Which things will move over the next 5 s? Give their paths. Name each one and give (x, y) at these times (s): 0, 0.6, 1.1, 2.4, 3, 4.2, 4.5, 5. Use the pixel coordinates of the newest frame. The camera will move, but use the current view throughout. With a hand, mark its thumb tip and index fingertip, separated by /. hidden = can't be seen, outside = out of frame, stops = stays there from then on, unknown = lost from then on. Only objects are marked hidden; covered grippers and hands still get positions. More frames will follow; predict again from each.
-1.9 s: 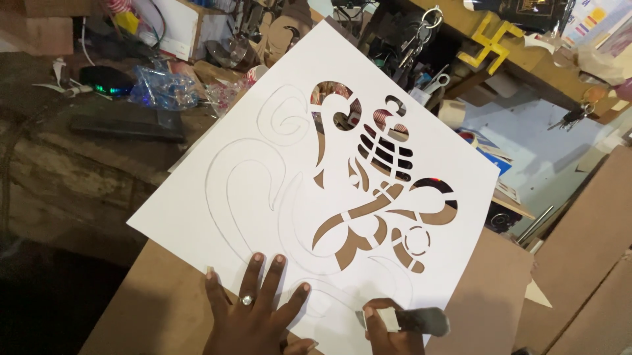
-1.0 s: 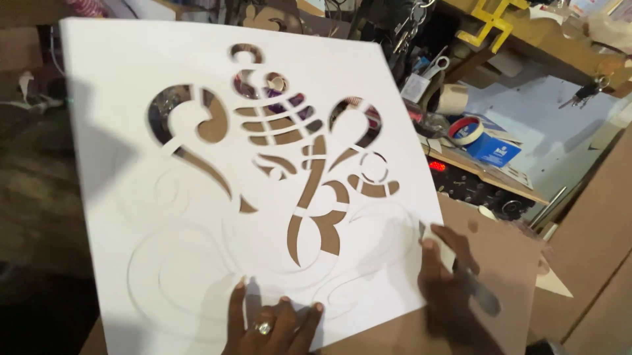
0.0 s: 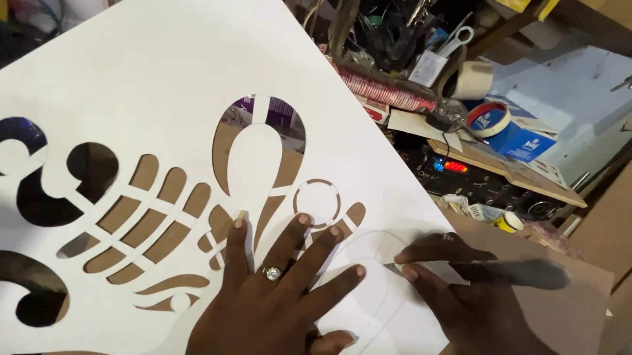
metal craft knife with taped grip: (474, 272) (471, 270) (469, 270) (475, 293) (474, 312) (463, 338) (460, 340) (469, 238)
left hand: (353, 341)/(357, 269) (354, 341)/(356, 270) (353, 336)/(355, 267) (353, 336)/(355, 266) (352, 341)/(351, 268) (351, 339)/(347, 269) (354, 335)/(353, 261) (356, 315)/(358, 250)
right hand: (407, 270)/(407, 259) (404, 269)/(405, 262) (404, 265)/(404, 259) (410, 278)/(409, 275) (410, 290)/(407, 291) (403, 308)/(399, 314) (402, 308)/(399, 314) (419, 235)/(415, 227)

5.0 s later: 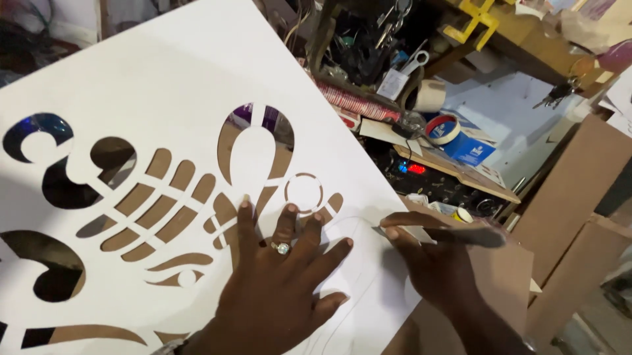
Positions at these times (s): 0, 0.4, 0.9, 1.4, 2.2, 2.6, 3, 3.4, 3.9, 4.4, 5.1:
metal craft knife with taped grip: (439, 235) (434, 224) (431, 221) (434, 209) (444, 219) (446, 227) (447, 237) (446, 248) (446, 260) (441, 271) (433, 281)
left hand: (343, 303)/(345, 243) (346, 297)/(347, 239) (348, 293)/(351, 237) (351, 290)/(350, 233) (351, 286)/(350, 231) (350, 285)/(347, 232) stops
right hand: (397, 232)/(393, 225) (387, 225)/(386, 219) (388, 225)/(386, 220) (389, 219)/(390, 217) (396, 224)/(405, 227) (396, 228)/(402, 234) (401, 237)/(400, 242) (399, 243)/(400, 249) (400, 255)/(399, 255) (394, 263)/(393, 263) (388, 274)/(382, 274)

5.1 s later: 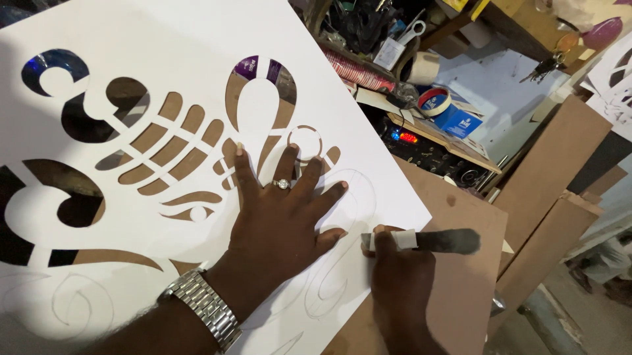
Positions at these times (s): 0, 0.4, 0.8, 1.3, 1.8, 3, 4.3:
white paper stencil sheet: (203, 203) (203, 203) (203, 203) (203, 203) (203, 203) (216, 195) (223, 188)
metal craft knife with taped grip: (421, 241) (415, 245) (414, 250) (431, 245) (426, 244) (425, 247) (403, 253)
curved white paper cutout: hidden hidden hidden (368, 210) (356, 221) hidden hidden
left hand: (341, 235)/(340, 185) (341, 235)/(340, 185) (343, 233)/(343, 184) (347, 236)/(351, 186) (346, 242)/(349, 197) (350, 225)/(347, 166) (348, 206)/(346, 159)
right hand: (379, 232)/(373, 234) (374, 238)/(367, 240) (374, 242)/(367, 244) (393, 229)/(389, 231) (393, 222)/(383, 219) (400, 214)/(403, 196) (371, 235)/(365, 236)

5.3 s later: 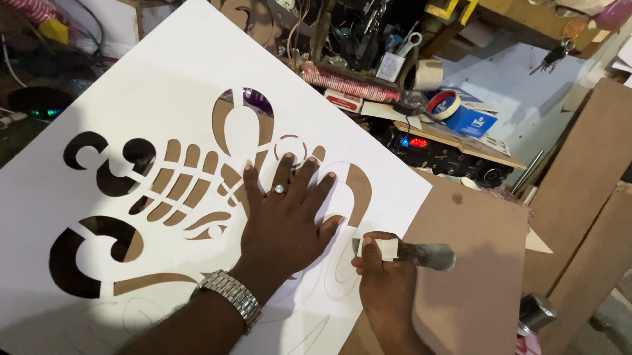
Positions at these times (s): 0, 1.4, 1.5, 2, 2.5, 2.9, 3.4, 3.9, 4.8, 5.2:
metal craft knife with taped grip: (404, 251) (389, 267) (388, 267) (386, 273) (383, 278) (381, 278) (400, 256) (398, 246) (390, 248) (383, 258)
left hand: (337, 218)/(329, 175) (335, 217)/(328, 175) (335, 218)/(328, 175) (336, 217)/(328, 175) (336, 217)/(327, 175) (334, 216)/(328, 174) (330, 210)/(327, 174) (326, 207)/(324, 176) stops
right hand: (368, 240)/(363, 240) (355, 259)/(348, 265) (353, 260)/(347, 266) (349, 266)/(346, 272) (349, 275)/(349, 280) (353, 282)/(353, 277) (363, 245)/(358, 248) (363, 234)/(358, 235) (355, 240)/(349, 242) (349, 252)/(342, 254)

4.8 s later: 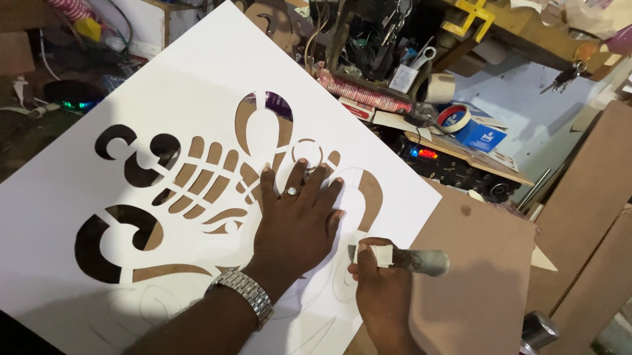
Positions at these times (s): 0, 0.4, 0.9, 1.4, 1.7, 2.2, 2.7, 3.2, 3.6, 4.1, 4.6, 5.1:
white paper stencil sheet: (236, 218) (236, 218) (236, 218) (236, 218) (236, 218) (236, 218) (236, 218) (236, 218) (236, 218) (238, 214) (231, 262) (232, 263)
metal craft knife with taped grip: (398, 257) (391, 266) (386, 274) (381, 281) (380, 284) (379, 287) (378, 286) (378, 287) (380, 291) (397, 319) (411, 277) (404, 286)
left hand: (338, 212)/(337, 181) (337, 212)/(337, 181) (336, 213)/(335, 182) (337, 213)/(335, 181) (337, 211)/(337, 181) (338, 212)/(338, 181) (338, 212)/(337, 181) (338, 211)/(337, 180) (341, 213)/(338, 179) (342, 213)/(338, 177) (346, 240)/(330, 192) (347, 244)/(331, 196)
right hand: (364, 247)/(358, 248) (357, 258)/(350, 260) (350, 266)/(346, 271) (347, 277)/(345, 281) (345, 283)/(345, 286) (345, 288)/(346, 287) (352, 294)/(348, 286) (351, 295)/(350, 288) (353, 300)/(350, 292) (368, 288)/(367, 279) (389, 265)/(388, 248) (370, 271)/(369, 272)

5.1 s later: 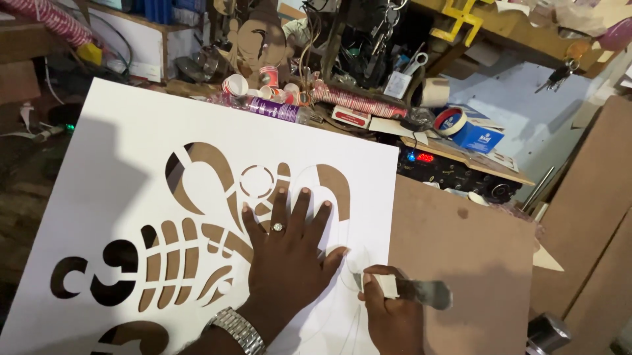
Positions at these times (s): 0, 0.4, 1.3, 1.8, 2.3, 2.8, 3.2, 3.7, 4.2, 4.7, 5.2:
white paper stencil sheet: (224, 275) (224, 275) (224, 275) (224, 275) (224, 275) (224, 275) (224, 275) (224, 275) (224, 275) (221, 270) (290, 162)
metal craft knife with taped grip: (402, 288) (399, 285) (392, 283) (408, 294) (413, 296) (404, 286) (401, 277) (396, 255) (393, 270) (395, 317) hidden
narrow hooked white paper cutout: hidden hidden (342, 255) (348, 254) (348, 301) hidden hidden hidden hidden hidden hidden
left hand: (342, 248)/(323, 202) (342, 248)/(323, 202) (342, 244)/(324, 202) (341, 274)/(352, 240) (350, 309)/(347, 278) (347, 277)/(339, 260) (348, 280)/(340, 261) (349, 279)/(341, 260) (349, 277)/(342, 248) (350, 289)/(351, 238) (331, 265)/(378, 200)
right hand: (368, 274)/(368, 275) (365, 270)/(367, 272) (362, 283)/(361, 284) (368, 287)/(367, 284) (378, 281)/(378, 276) (370, 269)/(371, 267) (368, 264)/(368, 264) (366, 256)/(366, 260) (365, 274)/(366, 277) (374, 281)/(376, 254) (335, 311)/(331, 300)

